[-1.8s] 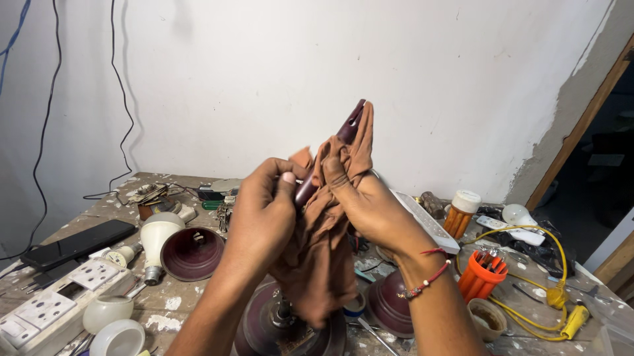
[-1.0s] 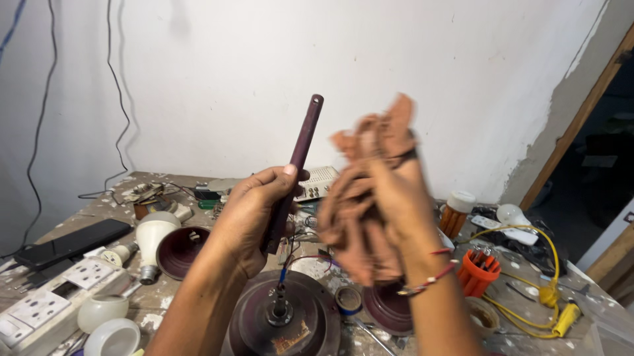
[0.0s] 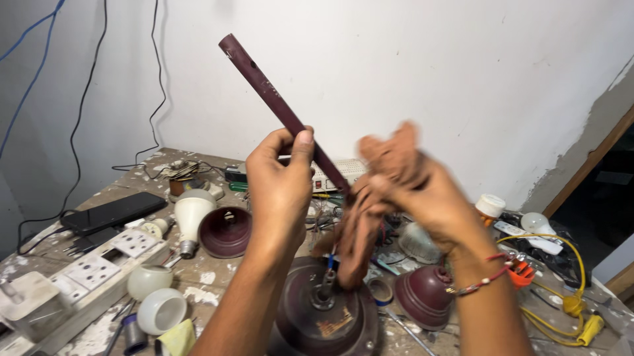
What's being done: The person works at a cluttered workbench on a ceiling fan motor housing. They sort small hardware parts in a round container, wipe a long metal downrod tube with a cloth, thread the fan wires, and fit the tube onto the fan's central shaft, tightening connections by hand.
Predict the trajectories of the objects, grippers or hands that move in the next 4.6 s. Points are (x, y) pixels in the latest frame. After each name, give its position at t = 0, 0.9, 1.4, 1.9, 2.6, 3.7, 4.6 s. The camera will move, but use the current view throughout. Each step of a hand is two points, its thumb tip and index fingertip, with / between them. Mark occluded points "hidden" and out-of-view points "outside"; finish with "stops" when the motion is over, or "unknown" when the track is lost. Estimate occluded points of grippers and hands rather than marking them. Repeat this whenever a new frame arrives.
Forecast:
maroon metal downrod tube: (289, 119) (301, 148) (374, 174) (388, 192) (424, 192) (455, 179) (465, 197)
brown cloth: (376, 188) (409, 197) (434, 211) stops
left hand: (306, 130)/(314, 138) (308, 141)/(307, 170) (393, 175)/(370, 196) (386, 173)/(386, 173) (380, 171)/(377, 172) (391, 198)/(374, 204) (358, 255)/(341, 243)
right hand: (376, 177)/(375, 160) (388, 165)/(393, 172) (391, 206)/(376, 200) (407, 235)/(396, 221) (482, 223)/(477, 211) (437, 174)/(443, 173) (447, 207)/(445, 186)

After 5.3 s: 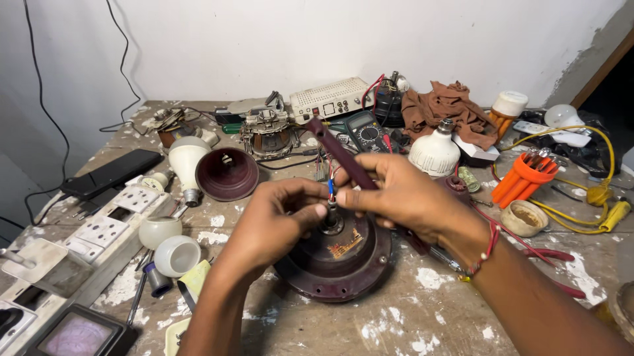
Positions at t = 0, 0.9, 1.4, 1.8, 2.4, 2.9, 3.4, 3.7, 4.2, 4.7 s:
maroon metal downrod tube: (365, 182) (363, 194) (363, 197) (379, 196) (404, 218) (401, 226) (411, 268) stops
piece of blue tape: (331, 186) (336, 189) hidden hidden hidden hidden hidden (323, 200) (323, 194) (330, 193)
maroon fan motor housing with wires: (333, 242) (341, 249) (338, 249) (340, 247) (338, 247) (338, 247) (337, 250) (333, 252) (336, 253) (339, 255)
left hand: (325, 207)/(331, 198) (334, 211)/(328, 200) (329, 203)/(329, 203) (335, 197)/(332, 203) (330, 196)/(328, 200) (328, 196)/(329, 200) (322, 188)/(316, 202) (311, 192)/(309, 198) (315, 192)/(312, 190) (325, 195)/(322, 193)
right hand: (339, 200)/(337, 189) (344, 206)/(342, 193) (343, 209)/(341, 194) (374, 205)/(370, 196) (390, 211)/(399, 195) (393, 222)/(389, 203) (386, 197)/(387, 182) (331, 204)/(326, 197) (328, 205)/(336, 204) (341, 202)/(355, 199)

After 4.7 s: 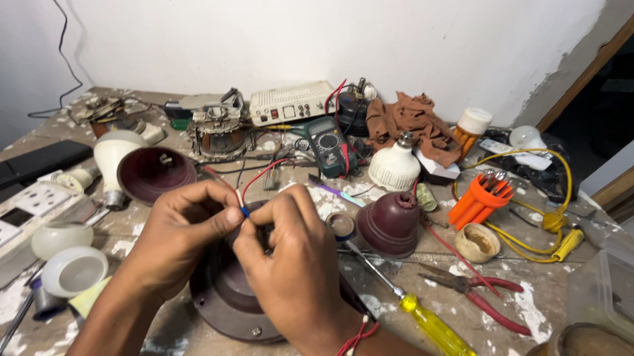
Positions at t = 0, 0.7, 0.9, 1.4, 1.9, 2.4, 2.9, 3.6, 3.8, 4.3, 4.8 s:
maroon fan motor housing with wires: (260, 282) (250, 281) (249, 281) (244, 287) (238, 284) (218, 286) (222, 282) (221, 287) (218, 288) (229, 283) (233, 279)
left hand: (237, 214)/(236, 210) (242, 221)/(239, 220) (244, 223)/(241, 216) (246, 221)/(239, 224) (233, 227)/(233, 216) (231, 232)/(232, 218) (232, 223)/(230, 215) (226, 227)/(202, 221) (230, 232)/(205, 223) (228, 219)/(223, 215) (236, 228)/(233, 220)
right hand: (242, 226)/(258, 223) (254, 224)/(257, 224) (257, 223)/(258, 220) (252, 211)/(245, 200) (280, 196)/(273, 194) (268, 207)/(267, 203) (263, 189)/(266, 186) (267, 199)/(269, 192) (264, 204)/(264, 199) (263, 214)/(253, 204) (265, 220)/(265, 207)

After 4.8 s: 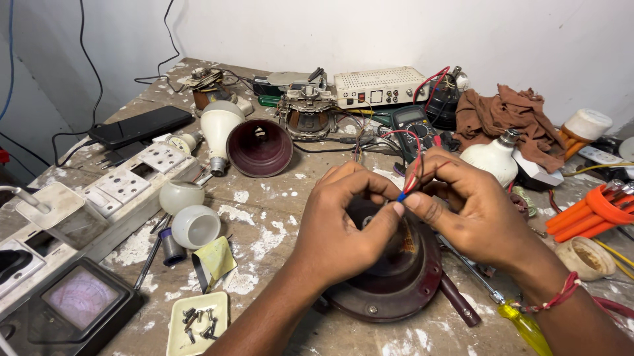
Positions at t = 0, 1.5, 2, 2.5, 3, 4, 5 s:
piece of blue tape: (401, 197) (405, 194) (406, 204) (396, 207) (390, 196) hidden (413, 207)
maroon fan motor housing with wires: (378, 257) (422, 255) (411, 264) (391, 262) (381, 269) (427, 268) (408, 280)
left hand: (391, 208)/(387, 200) (405, 204)/(396, 201) (401, 207)/(392, 207) (366, 167)/(367, 177) (384, 192)/(377, 195) (403, 196)/(399, 190) (385, 188)/(375, 194)
right hand: (409, 204)/(407, 191) (438, 193)/(427, 185) (417, 190)/(405, 185) (414, 197)/(405, 195) (401, 189)/(382, 177) (428, 198)/(435, 198) (428, 213)/(428, 209)

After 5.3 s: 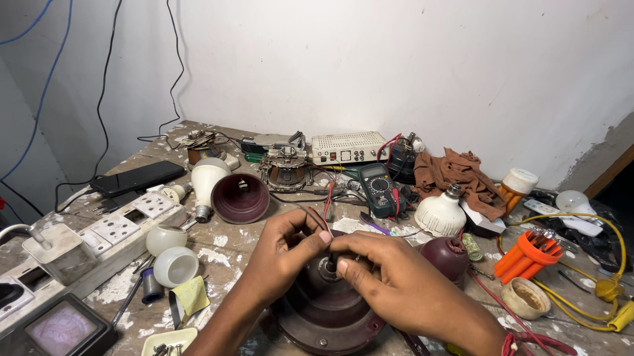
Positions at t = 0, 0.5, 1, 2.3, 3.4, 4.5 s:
piece of blue tape: (337, 242) (333, 247) (338, 238) (297, 209) (331, 220) (330, 229)
left hand: (324, 239)/(322, 242) (330, 238)/(328, 239) (332, 233)/(329, 237) (291, 207)/(294, 214) (327, 231)/(326, 217) (322, 222)/(332, 221)
right hand: (336, 266)/(327, 247) (341, 237)/(339, 224) (345, 232)/(341, 225) (323, 235)/(324, 197) (340, 225)/(339, 213) (339, 232)/(336, 243)

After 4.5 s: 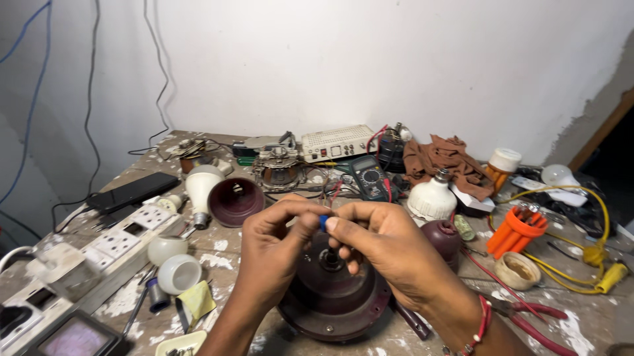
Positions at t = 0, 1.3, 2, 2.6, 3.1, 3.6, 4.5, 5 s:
maroon metal downrod tube: (408, 316) (408, 316) (408, 316) (413, 267) (415, 229) (426, 208) (408, 207) (356, 115)
piece of blue tape: (324, 222) hidden hidden (218, 231) stops
maroon fan motor housing with wires: (333, 282) (333, 282) (333, 282) (333, 290) (333, 286) (331, 283) (314, 271) (315, 266)
left hand: (315, 216)/(325, 214) (299, 206)/(294, 210) (244, 205)/(237, 201) (319, 232)/(330, 225) (337, 258)/(335, 246) (330, 250)/(323, 237) (320, 233)/(316, 222) (310, 216)/(309, 219)
right hand: (332, 223)/(331, 234) (333, 215)/(329, 207) (395, 285)/(394, 264) (436, 262)/(442, 277) (445, 231)/(426, 247) (458, 219)/(436, 229) (401, 222)/(399, 208) (341, 160)/(351, 145)

